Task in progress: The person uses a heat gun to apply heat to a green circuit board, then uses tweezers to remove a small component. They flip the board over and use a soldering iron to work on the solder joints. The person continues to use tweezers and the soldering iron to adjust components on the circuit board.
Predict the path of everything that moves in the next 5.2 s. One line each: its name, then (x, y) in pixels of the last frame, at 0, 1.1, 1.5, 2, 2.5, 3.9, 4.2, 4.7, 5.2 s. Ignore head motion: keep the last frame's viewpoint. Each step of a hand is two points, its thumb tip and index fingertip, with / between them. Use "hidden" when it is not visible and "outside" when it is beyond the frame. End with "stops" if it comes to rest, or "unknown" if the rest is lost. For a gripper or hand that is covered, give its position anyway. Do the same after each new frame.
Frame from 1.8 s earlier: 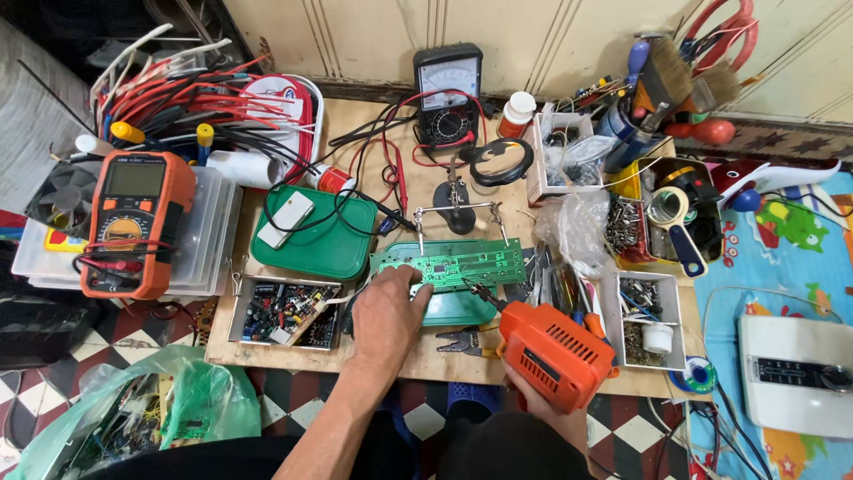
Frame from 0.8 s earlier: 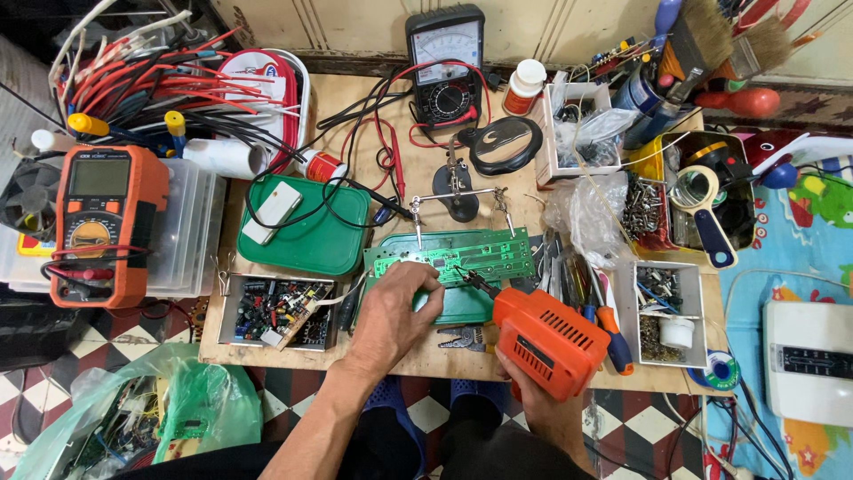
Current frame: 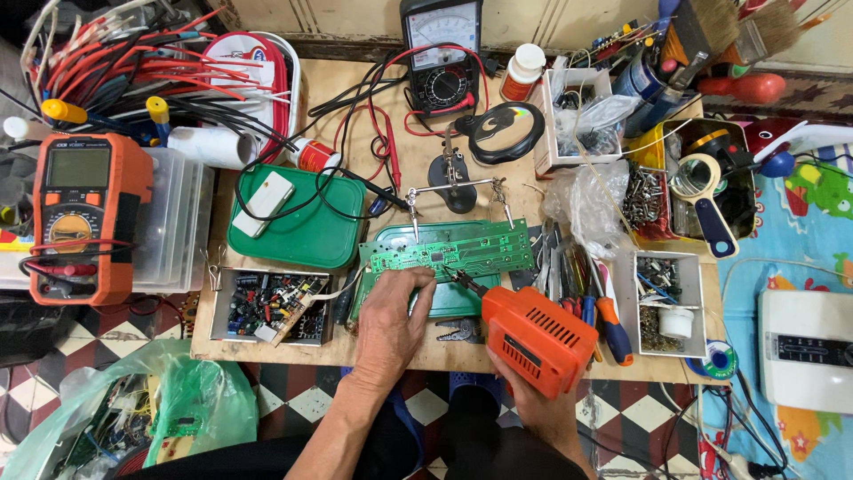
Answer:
orange soldering gun: (536, 339) (539, 338) (673, 362) (546, 333) (548, 333) (534, 333) (530, 331) stops
left hand: (432, 286)/(430, 285) (435, 288)/(433, 285) (438, 290)/(436, 287) (434, 294)/(432, 293) (430, 297)/(428, 294) (425, 301)/(423, 300) stops
right hand: (496, 360)/(489, 337) (510, 369)/(521, 335) (615, 357)/(615, 345) (500, 350)/(503, 357) (501, 348)/(502, 355) (491, 351)/(492, 353) (489, 349)/(491, 350) (487, 349)/(489, 341) (483, 346)/(486, 347)

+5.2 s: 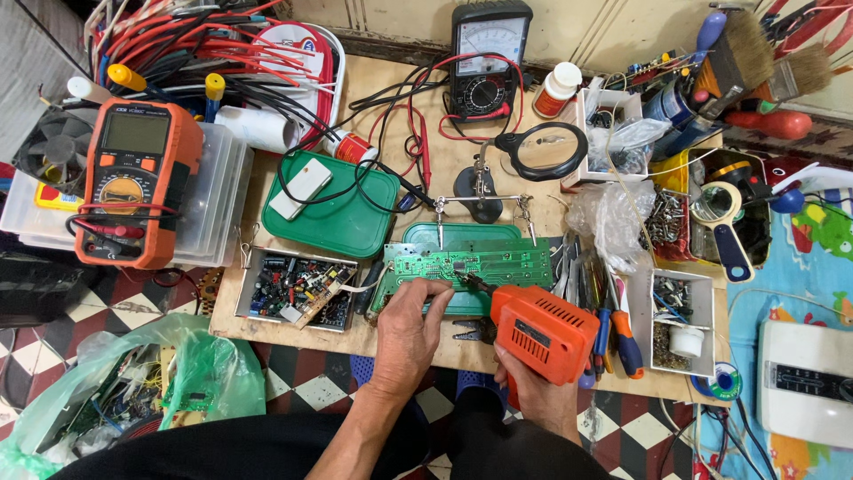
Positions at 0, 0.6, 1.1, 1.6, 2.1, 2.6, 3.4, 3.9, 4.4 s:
right hand: (500, 345)/(503, 347) (501, 345)/(503, 345) (503, 347)/(507, 334) (502, 346)/(503, 354) (503, 348)/(505, 346) (506, 346)/(509, 339) (505, 351)/(516, 330) (505, 349)/(509, 340) (505, 348)/(508, 340)

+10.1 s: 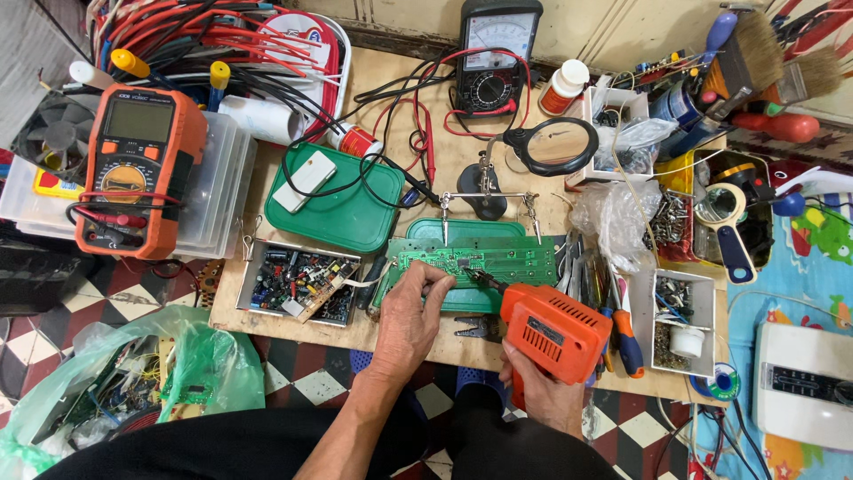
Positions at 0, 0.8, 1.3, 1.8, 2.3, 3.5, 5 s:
orange soldering gun: (553, 333) (556, 333) (556, 333) (557, 333) (558, 333) (565, 336) (688, 317)
left hand: (449, 281)/(443, 287) (450, 281)/(442, 287) (449, 281)/(444, 286) (449, 280)/(443, 285) (449, 279)/(444, 284) (453, 277)/(451, 282) (443, 347)/(443, 338)
right hand: (509, 345)/(512, 343) (511, 345)/(512, 342) (511, 345)/(512, 345) (512, 345)/(513, 343) (513, 344)/(514, 345) (513, 345)/(512, 352) (720, 404)/(717, 390)

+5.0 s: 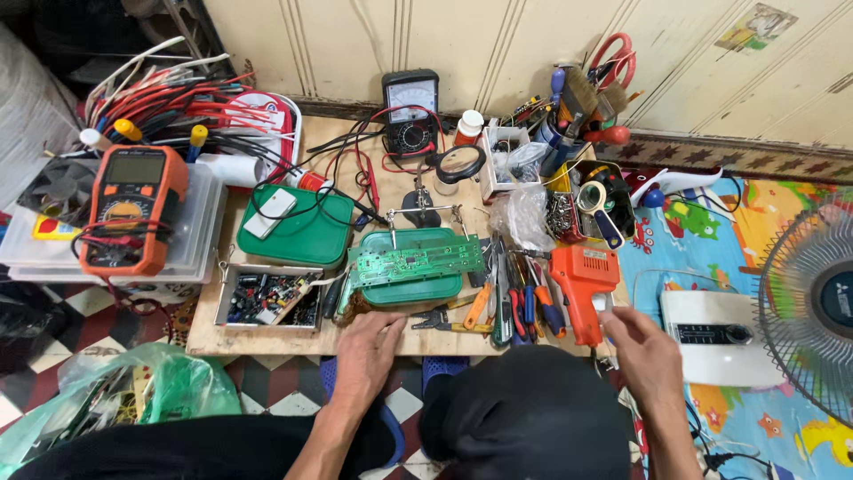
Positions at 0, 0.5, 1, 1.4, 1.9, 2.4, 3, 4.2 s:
left hand: (403, 324)/(403, 320) (407, 340)/(405, 340) (407, 348)/(400, 352) (394, 342)/(391, 340) (388, 354)/(380, 353) (384, 359)/(376, 359) (392, 349)/(383, 352) (406, 340)/(406, 350)
right hand: (605, 317)/(607, 314) (543, 274)/(535, 255) (407, 326)/(400, 326) (405, 317)/(399, 315) (414, 322)/(405, 326) (412, 328)/(403, 336) (563, 264)/(555, 271) (426, 327)/(425, 323)

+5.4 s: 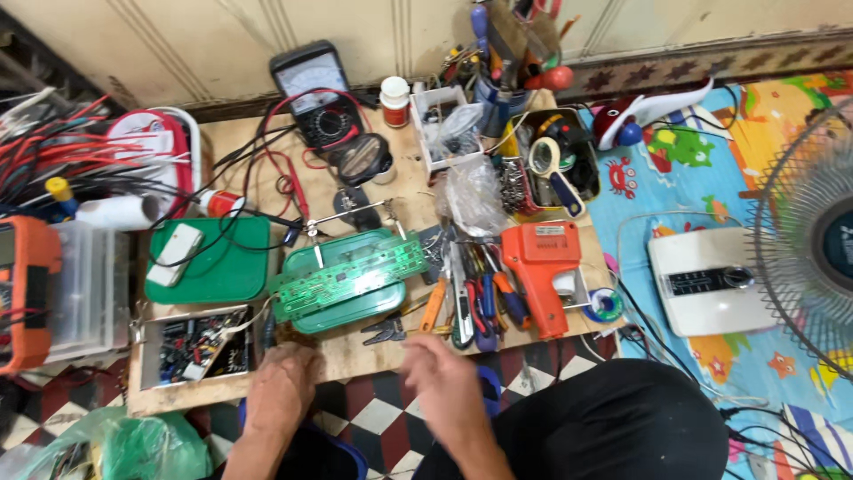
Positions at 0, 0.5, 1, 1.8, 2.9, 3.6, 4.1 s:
orange utility knife: (433, 305) (433, 305) (433, 305) hidden (463, 275) stops
left hand: (318, 361)/(316, 363) (330, 345)/(302, 358) (430, 347)/(419, 321) (429, 335)/(431, 312) (443, 298)/(444, 274) (456, 283)/(455, 275) (446, 280)/(447, 279)
right hand: (413, 351)/(396, 352) (485, 321)/(504, 300) (478, 315)/(496, 289) (434, 300)/(444, 278) (466, 291)/(479, 276) (473, 292)/(480, 280) (467, 288)/(479, 282)

